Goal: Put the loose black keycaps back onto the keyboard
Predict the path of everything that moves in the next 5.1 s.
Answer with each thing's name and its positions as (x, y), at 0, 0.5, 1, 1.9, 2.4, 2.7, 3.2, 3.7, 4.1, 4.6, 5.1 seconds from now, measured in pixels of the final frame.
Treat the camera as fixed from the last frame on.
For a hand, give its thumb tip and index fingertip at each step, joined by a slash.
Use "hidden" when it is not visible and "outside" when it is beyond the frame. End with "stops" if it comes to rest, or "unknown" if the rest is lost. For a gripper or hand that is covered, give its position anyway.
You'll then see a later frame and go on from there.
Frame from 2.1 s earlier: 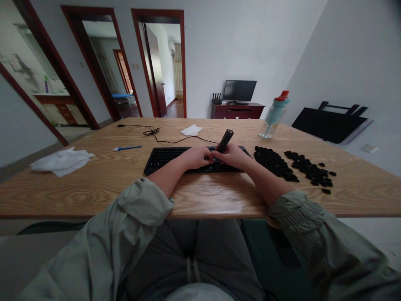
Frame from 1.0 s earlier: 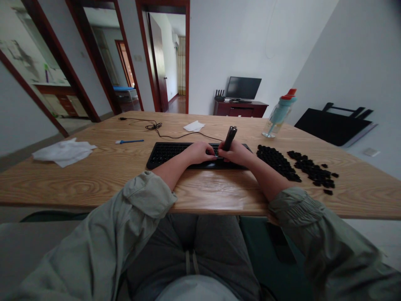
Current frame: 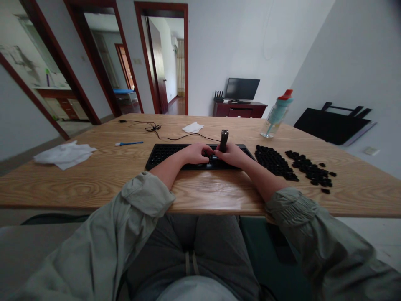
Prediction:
black-handled screwdriver: (224, 141) (224, 143) (224, 141) (223, 139) (225, 138) (224, 138) (225, 138) (228, 140) (237, 136) (248, 134) (221, 142)
black keycap: hidden hidden hidden hidden hidden hidden hidden hidden (213, 150) (209, 146) (200, 136)
left hand: (207, 160)/(214, 156) (212, 159)/(213, 160) (208, 159)/(215, 157) (209, 158)/(213, 159) (209, 158)/(213, 158) (215, 160)/(214, 158) (221, 161)/(217, 153) (220, 159)/(219, 154) (221, 153)/(220, 151) (213, 150)/(210, 152) (204, 140)/(204, 138)
right hand: (214, 153)/(216, 155) (214, 156)/(216, 156) (215, 157)/(216, 156) (215, 156)/(217, 153) (216, 152)/(216, 152) (215, 151)/(216, 152) (212, 145)/(214, 151) (215, 145)/(218, 152) (219, 139)/(223, 147) (226, 132)/(227, 139) (226, 147)/(228, 142)

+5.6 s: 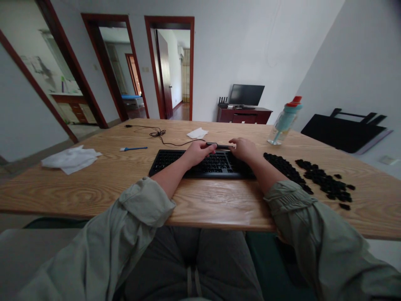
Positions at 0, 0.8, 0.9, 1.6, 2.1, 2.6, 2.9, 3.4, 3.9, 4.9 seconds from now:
black keycap: (211, 145) (226, 152) (226, 152) (223, 162) stops
left hand: (218, 145)/(216, 152) (224, 151)/(223, 151) (225, 152)/(223, 152) (219, 164)/(221, 163) (219, 165)/(222, 166) (219, 164)/(222, 166) (219, 165)/(222, 165) (219, 165)/(222, 166) (219, 163)/(222, 163) (219, 165)/(220, 166)
right hand: (229, 147)/(229, 143) (230, 154)/(227, 159) (229, 156)/(226, 159) (229, 164)/(224, 161) (229, 165)/(224, 165) (229, 165)/(225, 166) (229, 166)/(225, 166) (229, 166)/(226, 166) (228, 163)/(225, 163) (229, 168)/(222, 166)

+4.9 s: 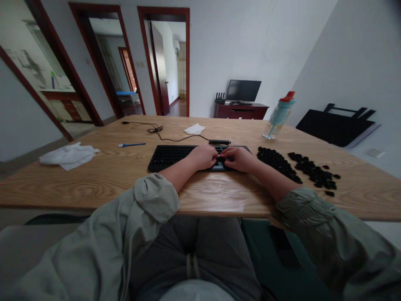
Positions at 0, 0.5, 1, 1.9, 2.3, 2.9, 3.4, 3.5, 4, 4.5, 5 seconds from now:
small black keycap: hidden hidden hidden hidden hidden (285, 185) (213, 147) (205, 144) stops
left hand: (215, 158)/(216, 160) (206, 143)/(210, 141) (202, 137)/(205, 136) (145, 134)/(147, 133) (150, 136)/(151, 134) (151, 136)/(153, 135) (194, 145)/(198, 137) (203, 151)/(208, 140) (205, 151)/(208, 145) (206, 151)/(205, 147) (205, 153)/(208, 146)
right hand: (225, 161)/(218, 160) (225, 159)/(218, 155) (223, 160)/(217, 157) (262, 148)/(254, 144) (320, 189)/(315, 184) (288, 187)/(286, 187) (215, 152)/(213, 152) (207, 142)/(207, 145) (208, 146)/(205, 146) stops

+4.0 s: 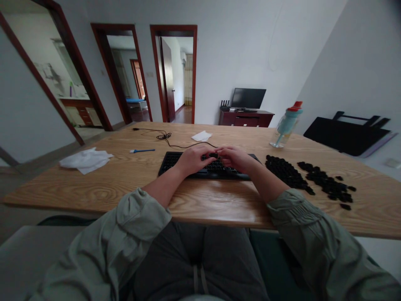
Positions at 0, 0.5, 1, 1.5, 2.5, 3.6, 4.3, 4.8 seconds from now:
small black keycap: (214, 155) (212, 156) (214, 155) (169, 140) (164, 149) (208, 149) (232, 152) (237, 154)
left hand: (215, 159)/(217, 153) (215, 159)/(214, 155) (214, 161)/(217, 154) (172, 143)/(171, 139) (167, 149)/(165, 147) (209, 149)/(206, 146) (234, 151)/(229, 151) (224, 158)/(223, 157)
right hand: (217, 154)/(214, 154) (216, 156)/(213, 155) (218, 155)/(216, 153) (223, 146)/(222, 143) (246, 149)/(248, 150) (243, 149)/(242, 147) (234, 156)/(228, 149) (239, 156)/(236, 153)

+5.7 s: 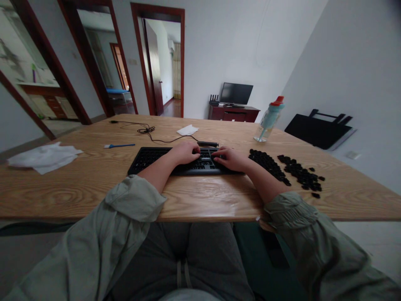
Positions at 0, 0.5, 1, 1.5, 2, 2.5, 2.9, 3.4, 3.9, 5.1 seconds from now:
small black keycap: (213, 156) (214, 156) (245, 139) (238, 155) (237, 156) (240, 154) (243, 163) (242, 163) (242, 162) (238, 164)
right hand: (214, 159)/(209, 157) (216, 158)/(211, 156) (243, 143)/(240, 139) (239, 158)/(235, 156) (238, 159)/(235, 157) (240, 158)/(236, 154) (246, 169)/(240, 164) (243, 167)/(240, 163) (243, 167)/(238, 163) (241, 167)/(234, 163)

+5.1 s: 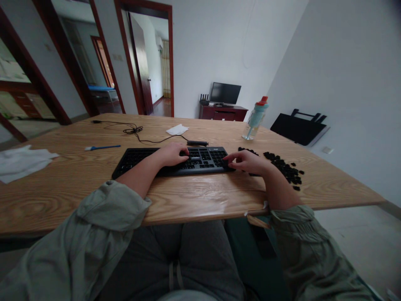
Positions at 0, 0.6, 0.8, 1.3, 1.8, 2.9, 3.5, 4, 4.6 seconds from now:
small black keycap: (226, 162) (238, 149) (258, 146) (248, 177) (245, 177) (245, 177) (245, 177) (245, 177) hidden
long black keycap: hidden hidden hidden hidden (260, 173) (175, 158) (188, 146) (185, 146) (198, 143)
left hand: (188, 158)/(188, 156) (188, 158)/(188, 157) (188, 158)/(188, 156) (188, 158)/(188, 156) (188, 159)/(188, 157) (138, 142)/(140, 142) (142, 144)/(143, 144) (181, 144)/(182, 142) (193, 148)/(195, 144)
right hand: (229, 166)/(223, 162) (236, 152)/(236, 150) (254, 152)/(254, 148) (246, 182)/(246, 177) (259, 176)/(256, 173) (173, 163)/(181, 154) (190, 149)/(187, 142) (184, 143)/(184, 140) (196, 147)/(197, 142)

